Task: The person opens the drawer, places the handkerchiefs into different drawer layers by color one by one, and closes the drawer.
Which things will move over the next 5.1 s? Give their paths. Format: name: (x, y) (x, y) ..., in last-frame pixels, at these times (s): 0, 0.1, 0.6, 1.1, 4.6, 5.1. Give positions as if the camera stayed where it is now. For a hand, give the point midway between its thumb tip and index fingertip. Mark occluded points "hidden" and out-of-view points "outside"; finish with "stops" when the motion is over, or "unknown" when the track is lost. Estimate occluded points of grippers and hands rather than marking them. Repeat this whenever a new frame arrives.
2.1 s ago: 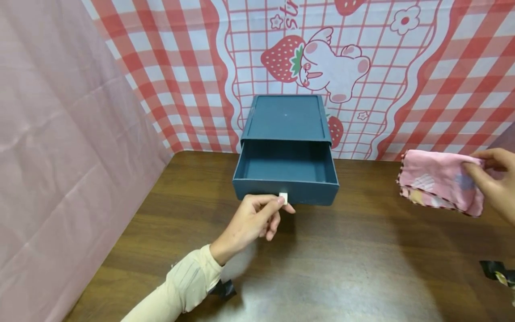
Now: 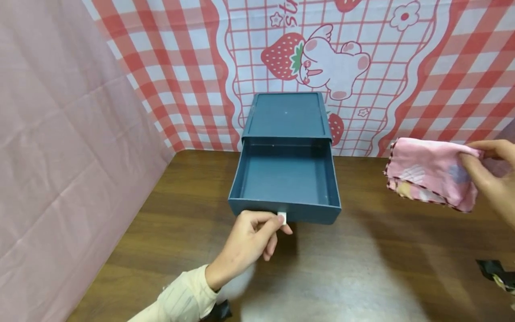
left hand: (292, 224) (291, 226) (292, 237) (291, 237) (292, 242) (292, 241)
right hand: (471, 150) (470, 149) (457, 150) (463, 149) unknown

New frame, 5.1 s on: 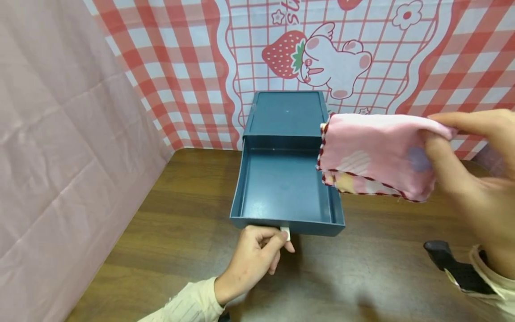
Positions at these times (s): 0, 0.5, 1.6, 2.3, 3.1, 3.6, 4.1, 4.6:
teal plastic drawer with white tab: (287, 190) (285, 191) (284, 201) (285, 201) (284, 208) stops
folded pink handkerchief: hidden (350, 155) (292, 160) (286, 165) (278, 174) (286, 177) stops

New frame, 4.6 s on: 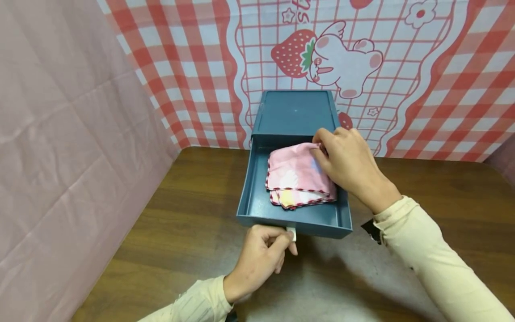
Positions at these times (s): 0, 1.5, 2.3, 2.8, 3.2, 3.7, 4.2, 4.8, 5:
teal plastic drawer with white tab: (295, 211) (294, 192) (293, 192) (295, 192) (295, 191) (296, 189) (297, 186) (298, 182) (298, 180)
left hand: (297, 244) (298, 243) (298, 242) (292, 246) (295, 243) (289, 241) (296, 232) (299, 226) (300, 221)
right hand: (317, 146) (331, 166) (309, 248) (305, 259) (310, 255) (319, 251) (323, 243) (331, 243) (329, 238)

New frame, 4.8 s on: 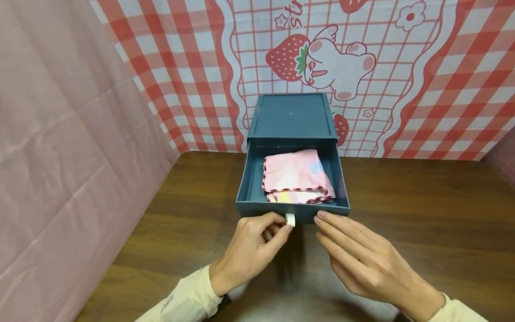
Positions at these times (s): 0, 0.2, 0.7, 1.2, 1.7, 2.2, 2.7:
teal plastic drawer with white tab: (293, 183) (293, 182) (292, 178) (291, 175) (291, 171) (292, 163) (293, 154)
left hand: (295, 227) (296, 222) (296, 208) (294, 195) (295, 187) (296, 176) (297, 168)
right hand: (325, 244) (323, 239) (330, 235) (339, 245) (356, 261) (372, 263) (381, 285)

